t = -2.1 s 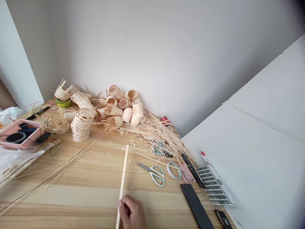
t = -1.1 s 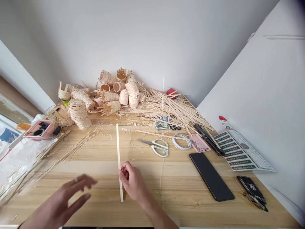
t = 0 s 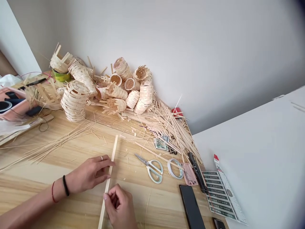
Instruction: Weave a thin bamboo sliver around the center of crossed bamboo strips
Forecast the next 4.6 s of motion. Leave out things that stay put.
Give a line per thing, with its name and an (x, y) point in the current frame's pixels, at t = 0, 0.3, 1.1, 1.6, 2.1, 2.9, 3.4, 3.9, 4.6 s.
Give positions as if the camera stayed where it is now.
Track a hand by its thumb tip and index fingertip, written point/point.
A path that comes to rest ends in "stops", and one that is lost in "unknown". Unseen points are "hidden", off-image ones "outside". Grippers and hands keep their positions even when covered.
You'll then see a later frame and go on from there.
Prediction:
wide flat bamboo strip: (109, 180) (109, 179) (107, 177) (108, 171) (105, 182) stops
wide flat bamboo strip: hidden hidden hidden hidden hidden (199, 126) (148, 137) (116, 155) (119, 158)
small bunch of bamboo strips: hidden hidden hidden hidden hidden (197, 124) (148, 135) (115, 154) (119, 153)
left hand: (109, 172)/(116, 168) (109, 172)/(115, 169) (106, 171)/(116, 164) (106, 172)/(109, 174) (109, 170)/(108, 174) (108, 168)/(108, 174) (105, 157)/(109, 158) (97, 142)/(94, 145) (99, 145)/(94, 150)
right hand: (105, 193)/(109, 201) (106, 192)/(109, 201) (104, 192)/(108, 200) (175, 139)/(174, 141) (184, 139)/(186, 138) (197, 134)/(198, 135) (159, 155)/(158, 153) (137, 164)/(135, 165) (139, 161)/(139, 165)

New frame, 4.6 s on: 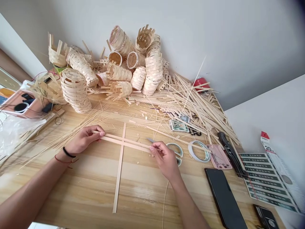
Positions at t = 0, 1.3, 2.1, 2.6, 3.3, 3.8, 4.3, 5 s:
wide flat bamboo strip: (126, 144) (126, 149) (119, 157) (119, 157) (116, 160) (106, 164) (97, 167) (97, 167)
small bunch of bamboo strips: (127, 140) (127, 143) (125, 146) (125, 146) (146, 123) (127, 149) (142, 127) (112, 139)
left hand: (105, 133)/(102, 138) (107, 141)/(106, 141) (104, 146)/(102, 148) (102, 138)/(103, 136) (118, 166)/(124, 162) (115, 161)/(113, 166) (114, 161)/(113, 167) (114, 163)/(112, 169)
right hand: (150, 146)/(151, 150) (152, 146)/(149, 142) (147, 149)/(145, 149) (145, 152)/(146, 157) (162, 140)/(162, 142) (147, 159)/(147, 163) (152, 142)/(154, 146) (133, 142)/(129, 146)

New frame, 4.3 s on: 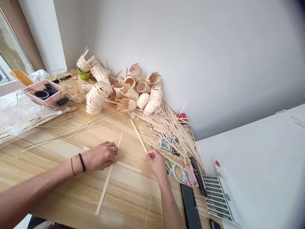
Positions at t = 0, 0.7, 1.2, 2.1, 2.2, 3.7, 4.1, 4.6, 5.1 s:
wide flat bamboo strip: (112, 160) (112, 160) (112, 160) (112, 160) (112, 160) (113, 163) (116, 162) (120, 156) (118, 156)
small bunch of bamboo strips: (140, 138) (115, 142) (136, 130) (122, 151) (127, 150) (146, 142) (137, 148) (138, 145) (138, 144)
left hand: (115, 161)/(113, 166) (115, 163)/(112, 167) (114, 163)/(112, 168) (113, 159)/(112, 161) (113, 159)/(112, 160) (110, 168)/(118, 163) (115, 167)/(121, 160) (117, 151)/(123, 152) (111, 134)/(113, 135)
right hand: (146, 152)/(147, 156) (132, 149)/(129, 151) (141, 139)/(143, 141) (127, 171)/(124, 174) (132, 170)/(129, 173) (149, 161)/(149, 157) (142, 160)/(140, 157) (126, 162)/(123, 162) (127, 162)/(124, 162)

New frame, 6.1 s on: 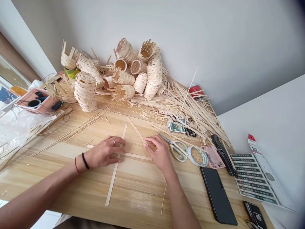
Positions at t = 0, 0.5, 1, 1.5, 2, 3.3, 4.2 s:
small bunch of bamboo strips: (139, 134) (140, 134) (140, 134) (132, 138) (144, 129) (148, 138) (152, 138)
left hand: (121, 160)/(126, 155) (122, 160)/(126, 155) (121, 157)/(125, 155) (121, 157)/(123, 156) (121, 156)/(123, 156) (124, 154)/(126, 156) (148, 157)/(143, 158)
right hand: (145, 143)/(143, 141) (145, 144)/(142, 140) (149, 141)/(148, 143) (144, 144)/(143, 145) (153, 140)/(151, 140) (148, 142)/(148, 137) (148, 155)/(149, 156)

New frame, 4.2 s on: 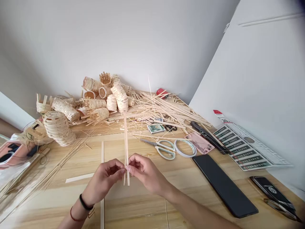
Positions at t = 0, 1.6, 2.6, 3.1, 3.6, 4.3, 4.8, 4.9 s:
small bunch of bamboo strips: (126, 149) (107, 168) hidden (110, 164) (110, 168) (114, 159) (113, 161) (112, 162)
left hand: (127, 170)/(125, 175) (92, 186)/(90, 195) unknown
right hand: (124, 169)/(129, 170) (111, 159)/(115, 161) (124, 142)/(124, 146) (97, 171)/(99, 177) (97, 174)/(105, 179) (101, 170)/(103, 174) (98, 173)/(103, 179) (98, 174)/(102, 180)

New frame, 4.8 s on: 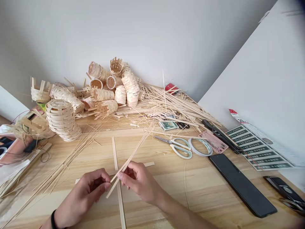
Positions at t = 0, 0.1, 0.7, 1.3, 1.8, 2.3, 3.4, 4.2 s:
small bunch of bamboo strips: (131, 159) (129, 160) (133, 160) (133, 152) (143, 152) (148, 144) (141, 140) (137, 142)
left hand: (111, 182)/(107, 191) (112, 182)/(107, 192) (114, 185)/(111, 194) (123, 190)/(118, 195) (142, 184)/(137, 186) (140, 185)/(135, 193) (138, 184)/(133, 192) (141, 187)/(136, 195)
right hand: (117, 174)/(121, 180) (117, 175)/(120, 181) (113, 186)/(116, 193) (117, 186)/(120, 188) (138, 178)/(143, 183) (140, 184)/(138, 191) (140, 190)/(141, 192) (142, 195)/(144, 195)

